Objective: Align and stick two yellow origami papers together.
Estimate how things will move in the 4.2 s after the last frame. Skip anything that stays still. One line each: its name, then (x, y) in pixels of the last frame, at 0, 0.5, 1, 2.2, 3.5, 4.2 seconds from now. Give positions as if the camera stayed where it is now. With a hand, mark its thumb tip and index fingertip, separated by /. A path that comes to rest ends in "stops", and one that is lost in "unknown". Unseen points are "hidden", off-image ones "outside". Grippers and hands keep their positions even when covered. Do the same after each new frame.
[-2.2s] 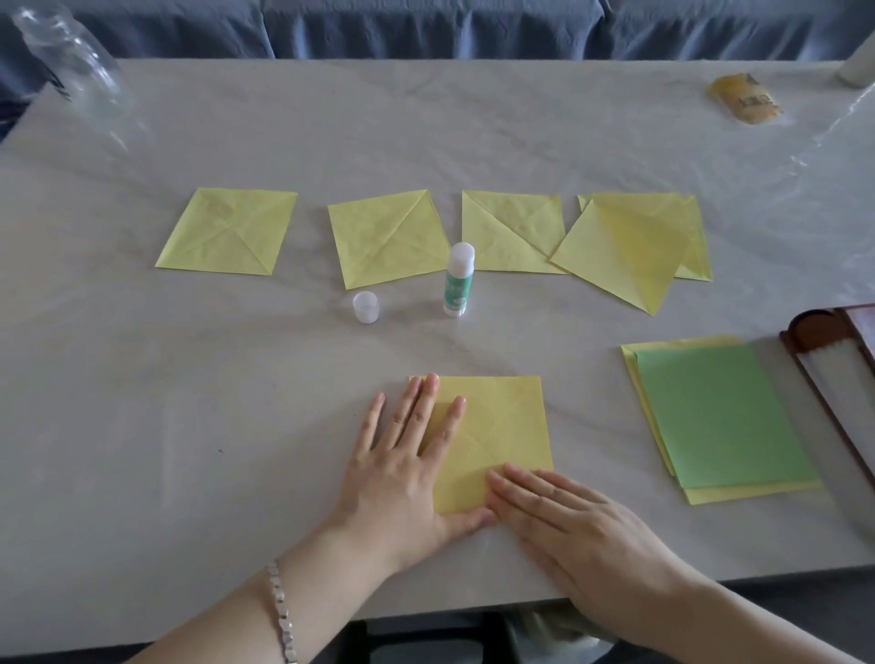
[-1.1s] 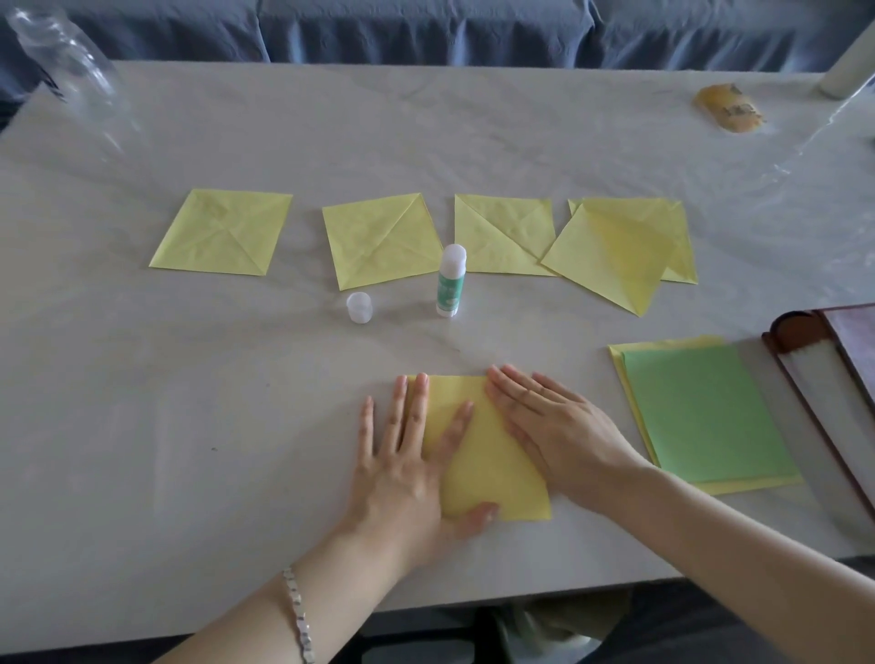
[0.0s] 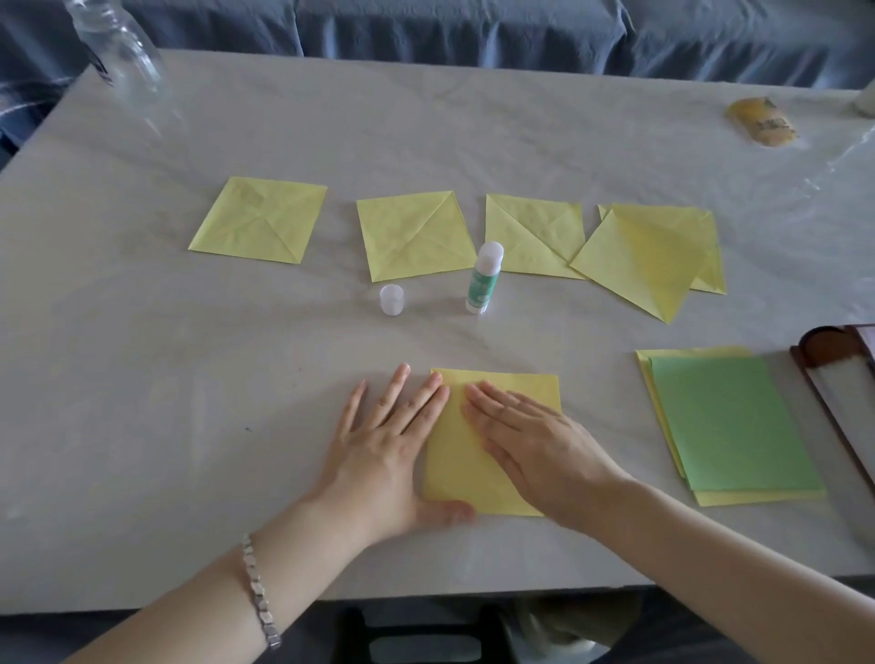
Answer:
yellow origami paper: (492, 442) (494, 438) (506, 429) (501, 441) (501, 443) (491, 443)
left hand: (481, 490)/(431, 404) (457, 540)/(447, 368) (512, 529)/(464, 375) (506, 505)/(465, 383) (523, 451)/(497, 394) (524, 453)/(507, 401)
right hand: (482, 425)/(465, 410) (467, 464)/(445, 458) (571, 437)/(571, 418) (557, 453)/(563, 447) (536, 469)/(527, 437) (542, 413)/(534, 392)

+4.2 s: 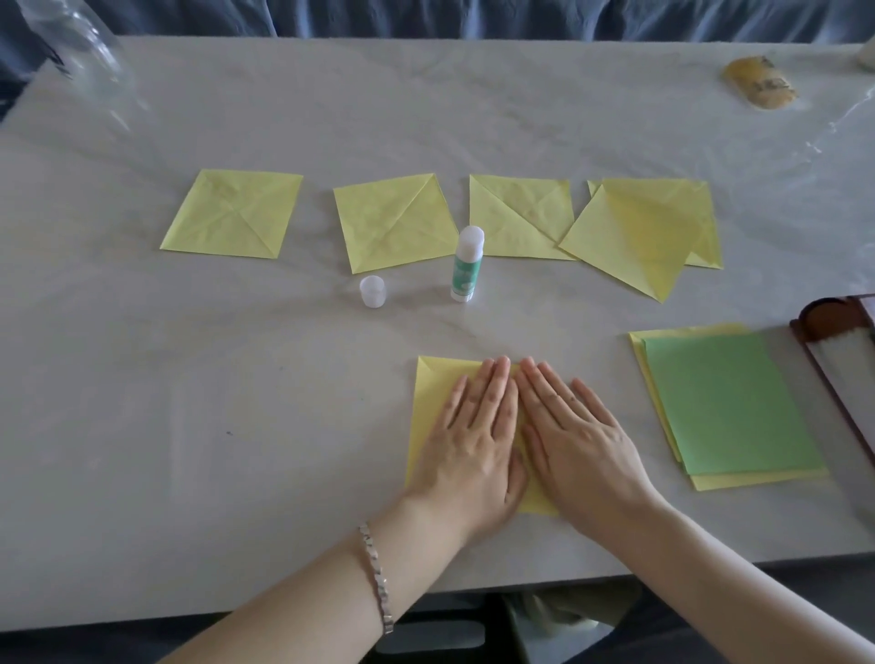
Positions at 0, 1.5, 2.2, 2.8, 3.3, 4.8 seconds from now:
yellow origami paper: (479, 435) (491, 433) (590, 402) (744, 411) (724, 404) (724, 404)
yellow origami paper: (633, 240) (633, 240) (633, 240) (633, 240) (633, 240) (588, 167)
left hand: (515, 443)/(497, 390) (432, 420)/(423, 366) (510, 361)/(511, 362) (673, 372)/(662, 344) (592, 324)/(585, 329) (499, 183)/(496, 173)
right hand: (531, 402)/(525, 380) (512, 397)/(539, 352) (633, 385)/(628, 384) (783, 388)/(792, 369) (672, 271)/(693, 269) (607, 195)/(601, 205)

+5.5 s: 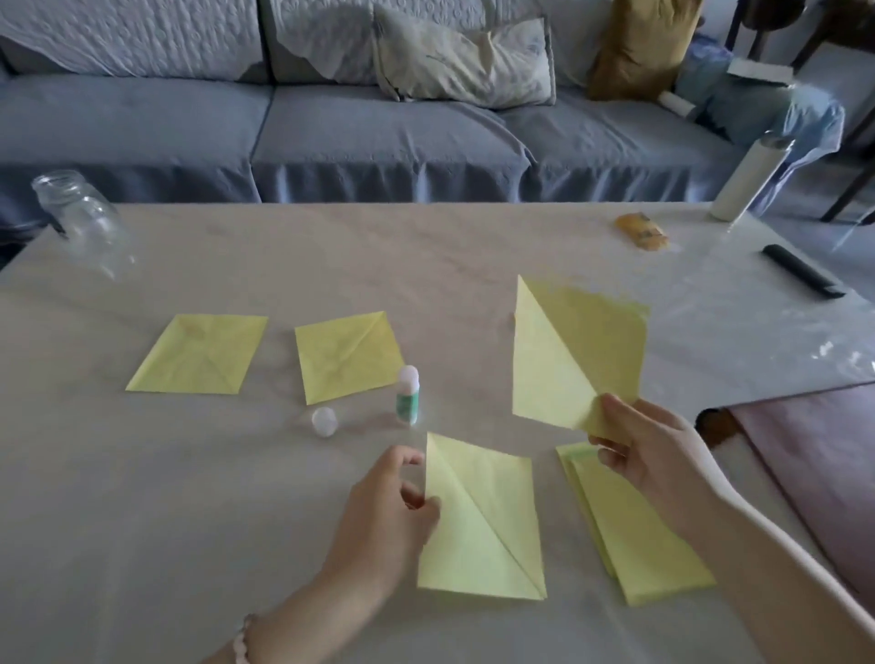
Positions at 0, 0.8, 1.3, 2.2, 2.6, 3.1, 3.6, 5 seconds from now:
yellow origami paper: (577, 357) (469, 540) (457, 548) (455, 554) (454, 553) (454, 553) (456, 553) (449, 559)
yellow origami paper: (481, 519) (452, 632) hidden hidden hidden hidden hidden hidden
left hand: (436, 497)/(434, 462) (414, 608)/(390, 530) (416, 640)/(404, 566) (410, 634)/(398, 569) (410, 631)/(399, 566) (410, 618)/(396, 570) (414, 549)/(407, 511) (414, 554)/(410, 513)
right hand: (598, 397)/(589, 411) (508, 556)/(517, 593) (497, 567)/(511, 608) (492, 571)/(514, 606) (491, 572)/(513, 607) (489, 571)/(512, 607) (486, 572)/(507, 606) (467, 516)/(485, 482)

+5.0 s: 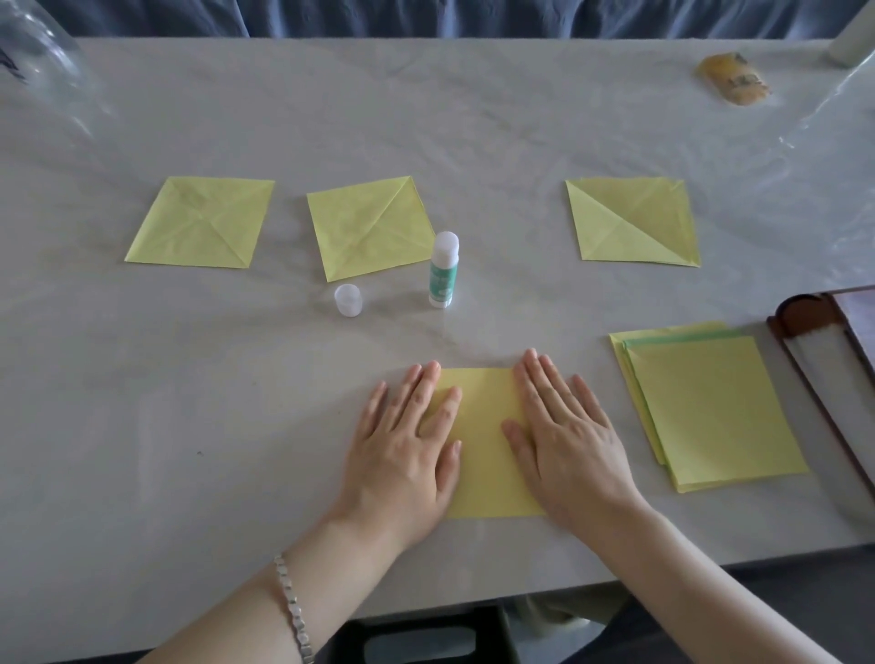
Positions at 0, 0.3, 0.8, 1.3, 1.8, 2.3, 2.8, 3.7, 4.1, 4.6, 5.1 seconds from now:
yellow origami paper: (485, 442) (488, 443) (495, 445) (492, 448) (487, 453) (489, 455) (494, 444) (501, 446) (507, 445) (760, 421) (774, 413)
left hand: (450, 436)/(444, 397) (445, 434)/(442, 398) (446, 438)/(440, 399) (492, 507)/(512, 474) (411, 530)/(443, 494) (476, 450)/(472, 425) (486, 451)/(480, 388) (486, 457)/(479, 394) (490, 430)/(474, 380) (617, 393)/(623, 391) (646, 375)/(638, 357)
right hand: (509, 401)/(526, 369) (466, 446)/(460, 418) (543, 460)/(534, 421) (544, 457)/(532, 425) (544, 459)/(533, 424) (542, 459)/(531, 423) (520, 471)/(497, 441) (500, 390)/(519, 377) (543, 428)/(535, 439) (755, 409)/(757, 422) (770, 393)/(774, 368)

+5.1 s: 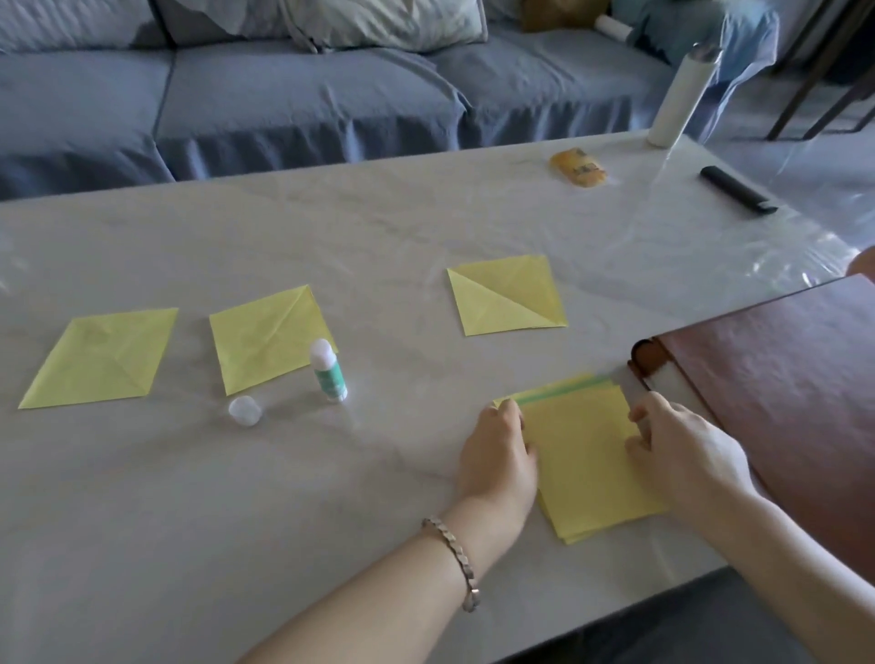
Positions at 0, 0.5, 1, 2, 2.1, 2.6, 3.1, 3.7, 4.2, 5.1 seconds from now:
yellow origami paper: (591, 459) (564, 464) stops
yellow origami paper: (506, 294) (506, 294) (505, 290) (418, 299) (422, 300) (460, 232) (453, 404) (422, 471) (399, 476) (403, 476)
yellow origami paper: (269, 338) (269, 338) (269, 338) (275, 332) (274, 331) (252, 241) (383, 473) (345, 493) hidden hidden
left hand: (527, 433)/(520, 417) (369, 415)/(378, 417) (245, 363)/(252, 376) (278, 362)/(201, 329) (274, 361)/(215, 339) (215, 276)/(219, 273) (358, 481)/(344, 477) (330, 508)/(323, 481) (376, 573)/(364, 463) (381, 561)/(357, 516)
right hand: (633, 430)/(634, 407) (518, 309)/(542, 296) (496, 327)/(536, 321) (448, 320)/(458, 323) (451, 320)/(461, 323) (471, 276)/(482, 266) (489, 437)/(477, 434) (456, 491)/(455, 498) (437, 494)/(434, 487) (457, 465)/(457, 443)

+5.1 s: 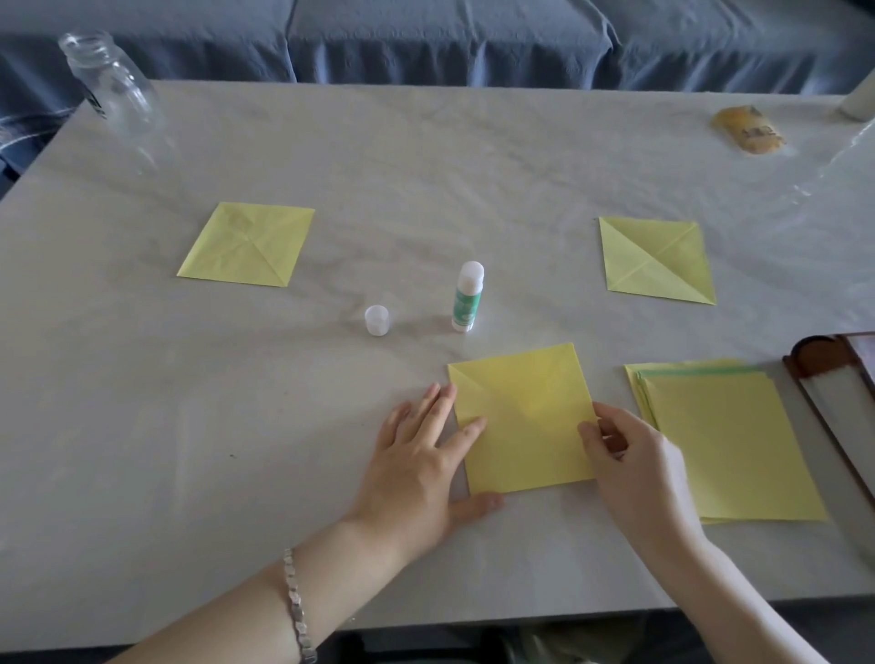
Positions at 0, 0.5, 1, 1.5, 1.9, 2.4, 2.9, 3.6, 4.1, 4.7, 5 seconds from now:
yellow origami paper: (525, 419) (526, 420) (527, 418) (519, 451) (521, 472) (523, 476) (520, 479) (519, 482) (510, 484) (509, 484) (517, 484)
left hand: (501, 492)/(466, 445) (501, 500)/(492, 399) (510, 494)/(487, 416) (481, 476)/(458, 462) (529, 546)/(489, 430) (523, 566)/(517, 411) (521, 567)/(521, 406) (518, 484)/(498, 432) (516, 496)/(476, 422) (506, 505)/(478, 421) (500, 468)/(481, 420)
right hand: (584, 421)/(581, 400) (574, 403)/(574, 394) (584, 390)/(584, 408) (578, 430)/(562, 444) (579, 445)/(561, 454) (577, 449)/(563, 458) (576, 458)/(569, 425) (573, 461)/(569, 423) (515, 432)/(508, 407) (543, 438)/(530, 418) (562, 444)/(553, 419)

